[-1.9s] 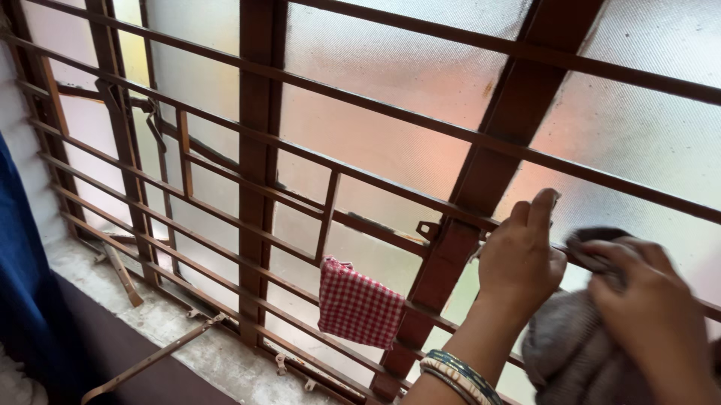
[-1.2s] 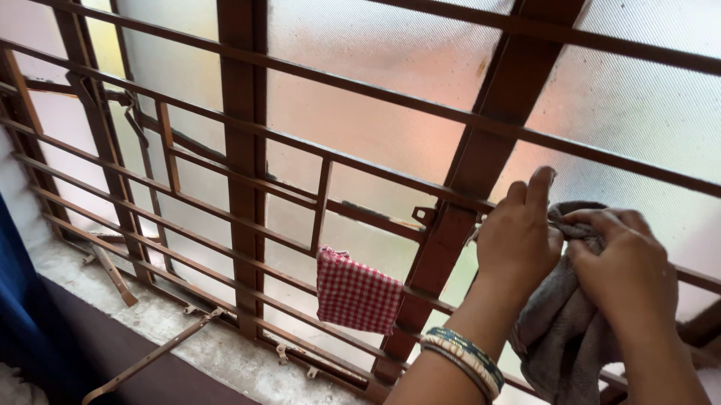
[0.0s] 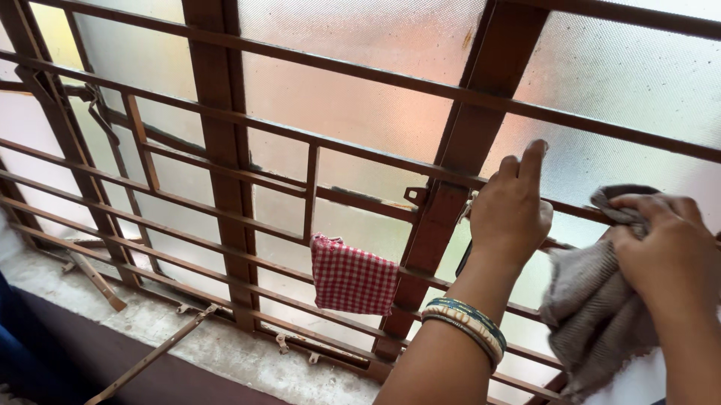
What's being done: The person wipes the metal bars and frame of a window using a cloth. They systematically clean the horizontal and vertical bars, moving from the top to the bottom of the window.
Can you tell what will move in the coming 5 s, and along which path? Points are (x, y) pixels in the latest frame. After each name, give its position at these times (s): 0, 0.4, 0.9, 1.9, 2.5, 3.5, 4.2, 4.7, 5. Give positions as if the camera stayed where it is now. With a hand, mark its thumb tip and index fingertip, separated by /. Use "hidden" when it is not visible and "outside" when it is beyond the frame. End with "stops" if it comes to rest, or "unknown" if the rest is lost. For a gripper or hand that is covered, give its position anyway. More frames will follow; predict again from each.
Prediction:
grey cleaning cloth: (595, 292) (582, 283) (615, 303) (689, 323) (706, 322) outside outside outside (713, 292)
small dark spray bottle: (464, 260) (489, 265) (519, 279) (569, 294) (597, 293) stops
left hand: (540, 203)/(539, 143) (567, 206)/(560, 145) (612, 227)/(609, 163) (672, 250)/(677, 187) (713, 251)/outside (700, 248)/(717, 195) (702, 249)/(713, 193) (703, 245)/(714, 186) (702, 244)/(712, 186)
right hand: (618, 231)/(619, 202) (593, 222)/(590, 197) (633, 235)/(636, 209) (718, 256)/(719, 231) (720, 253)/outside outside outside outside outside

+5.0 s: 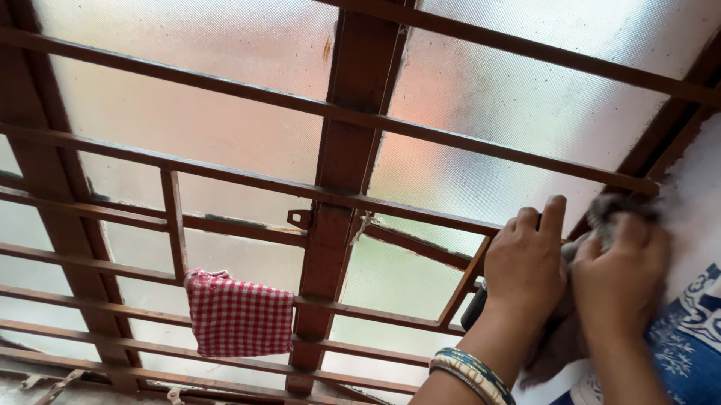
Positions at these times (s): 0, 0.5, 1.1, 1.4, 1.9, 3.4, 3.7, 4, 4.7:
grey cleaning cloth: (569, 292) (607, 265) (616, 253) (613, 222) (637, 248) (625, 273) (638, 242) (619, 268) (630, 262)
small dark spray bottle: (473, 308) (479, 311) (479, 309) (481, 309) (510, 287) (519, 238) stops
left hand: (553, 252)/(554, 198) (554, 253)/(554, 201) (554, 249)/(553, 198) (557, 249)/(554, 197) (615, 223)/(622, 168) (626, 179)/(631, 112) (621, 173)/(632, 107) (634, 175)/(632, 106) (627, 178)/(626, 109)
right hand: (601, 240)/(621, 232) (666, 210)/(684, 197) (661, 176)/(678, 158) (669, 144)/(678, 132) (660, 157)/(702, 126) (648, 178)/(661, 152) (685, 141)/(700, 109) (645, 179)/(662, 152) (657, 166)/(669, 139)

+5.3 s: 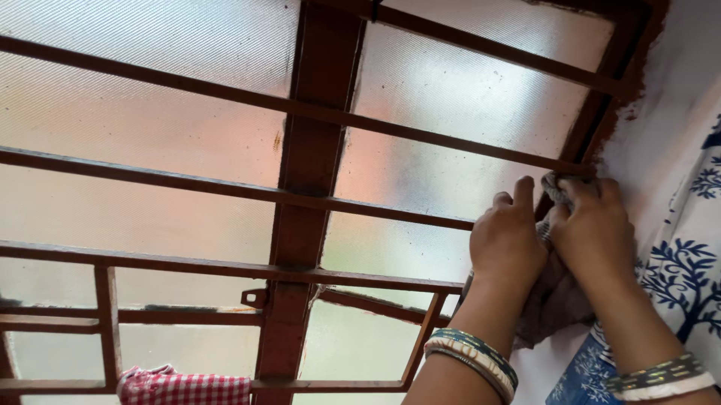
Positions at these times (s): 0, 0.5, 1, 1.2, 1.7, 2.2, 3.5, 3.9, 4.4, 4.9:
grey cleaning cloth: (552, 283) (561, 312) (551, 304) (558, 302) (555, 300) (577, 210) (580, 226) (586, 217) (589, 228) (585, 219)
left hand: (531, 228)/(524, 179) (533, 235)/(524, 182) (547, 236)/(523, 181) (528, 238)/(520, 184) (535, 234)/(525, 182) (536, 208)/(526, 151) (573, 143)/(560, 100) (568, 152)/(555, 106) stops
right hand: (558, 208)/(564, 182) (553, 232)/(546, 217) (557, 231)/(558, 207) (554, 237)/(548, 221) (549, 230)/(544, 215) (627, 146)/(634, 128) (575, 141)/(588, 118) (587, 134)/(597, 113) (576, 154)/(585, 137) (579, 136)/(588, 112)

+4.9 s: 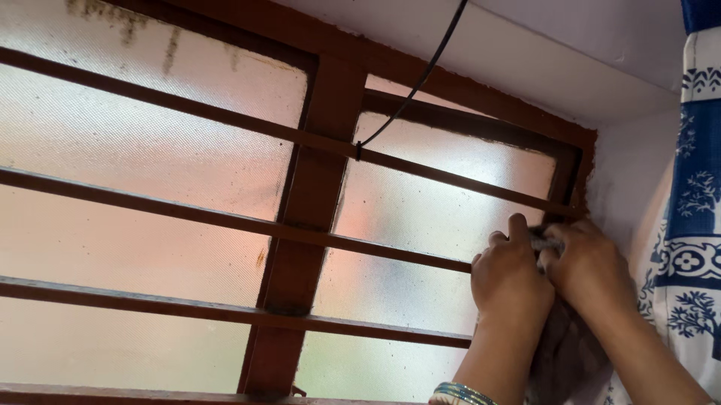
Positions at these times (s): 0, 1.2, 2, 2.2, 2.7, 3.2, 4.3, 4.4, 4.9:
grey cleaning cloth: (563, 332) (586, 293) (587, 265) (590, 270) (565, 288) (536, 329) (537, 400) (537, 404) (506, 395)
left hand: (540, 269)/(516, 227) (562, 226)/(546, 174) (550, 201)/(534, 154) (543, 207)/(533, 153) (569, 220)/(538, 158) (519, 270)/(500, 214) (525, 351)/(502, 290) (526, 358)/(500, 297) (483, 369)/(472, 303)
right hand: (545, 251)/(549, 229) (570, 198)/(571, 177) (557, 188)/(561, 182) (566, 188)/(568, 184) (571, 216)/(579, 190) (539, 271)/(548, 250) (535, 338)/(530, 317) (534, 340)/(530, 320) (516, 344)/(521, 329)

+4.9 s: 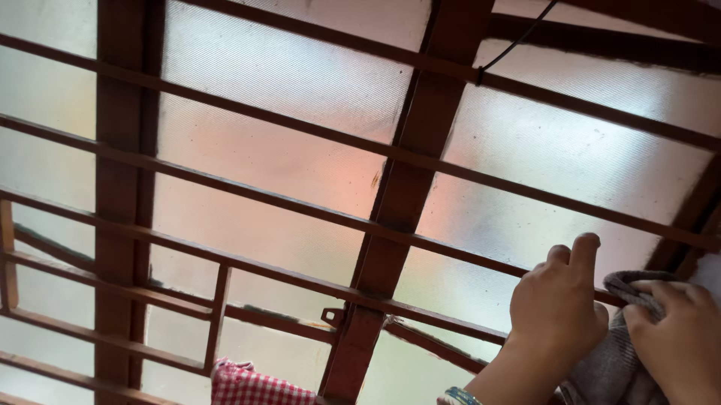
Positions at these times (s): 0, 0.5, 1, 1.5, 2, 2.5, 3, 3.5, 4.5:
grey cleaning cloth: (611, 354) (598, 361) (594, 371) (593, 381) (557, 365) (508, 353) (491, 348) (449, 336) (412, 326)
small dark spray bottle: hidden hidden (498, 363) hidden hidden hidden hidden hidden (311, 331)
left hand: (590, 310)/(587, 244) (589, 311)/(584, 247) (581, 311)/(584, 247) (587, 317)/(587, 250) (522, 323)/(528, 259) (474, 286)/(476, 224) (436, 276)/(440, 217) (419, 275)/(415, 211) (386, 269)/(386, 208)
right hand: (634, 307)/(645, 293) (607, 305)/(618, 281) (616, 310)/(621, 288) (616, 311)/(623, 287) (570, 291)/(575, 269) (520, 281)/(529, 255) (507, 273)/(512, 252) (462, 266)/(467, 241) (432, 261)/(436, 240)

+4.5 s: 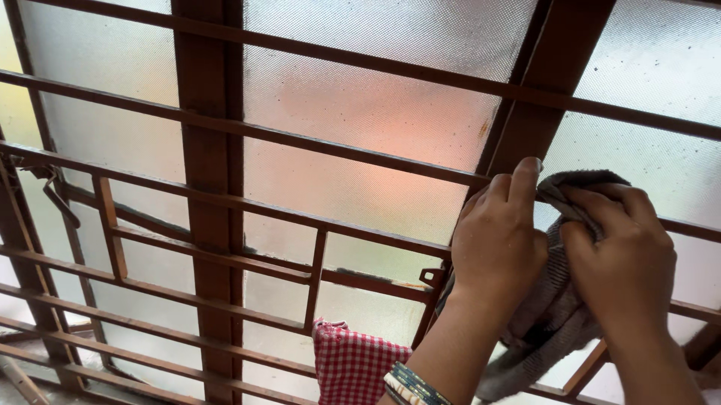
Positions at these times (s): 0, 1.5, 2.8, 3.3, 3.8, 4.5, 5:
grey cleaning cloth: (550, 287) (531, 354) (529, 350) (544, 362) (572, 367) (623, 385) (638, 386)
small dark spray bottle: (444, 295) hidden (428, 334) (429, 333) (430, 339) (486, 354) (492, 354)
left hand: (523, 227)/(528, 159) (505, 285)/(501, 224) (502, 282)/(502, 227) (504, 281)/(503, 226) (500, 281)/(500, 228) (573, 311)/(578, 252) (571, 305)/(582, 253)
right hand: (573, 217)/(575, 193) (547, 284)/(553, 265) (538, 284)/(540, 260) (572, 291)/(579, 272) (599, 299)/(604, 281) (653, 307)/(656, 283) (675, 314)/(679, 294)

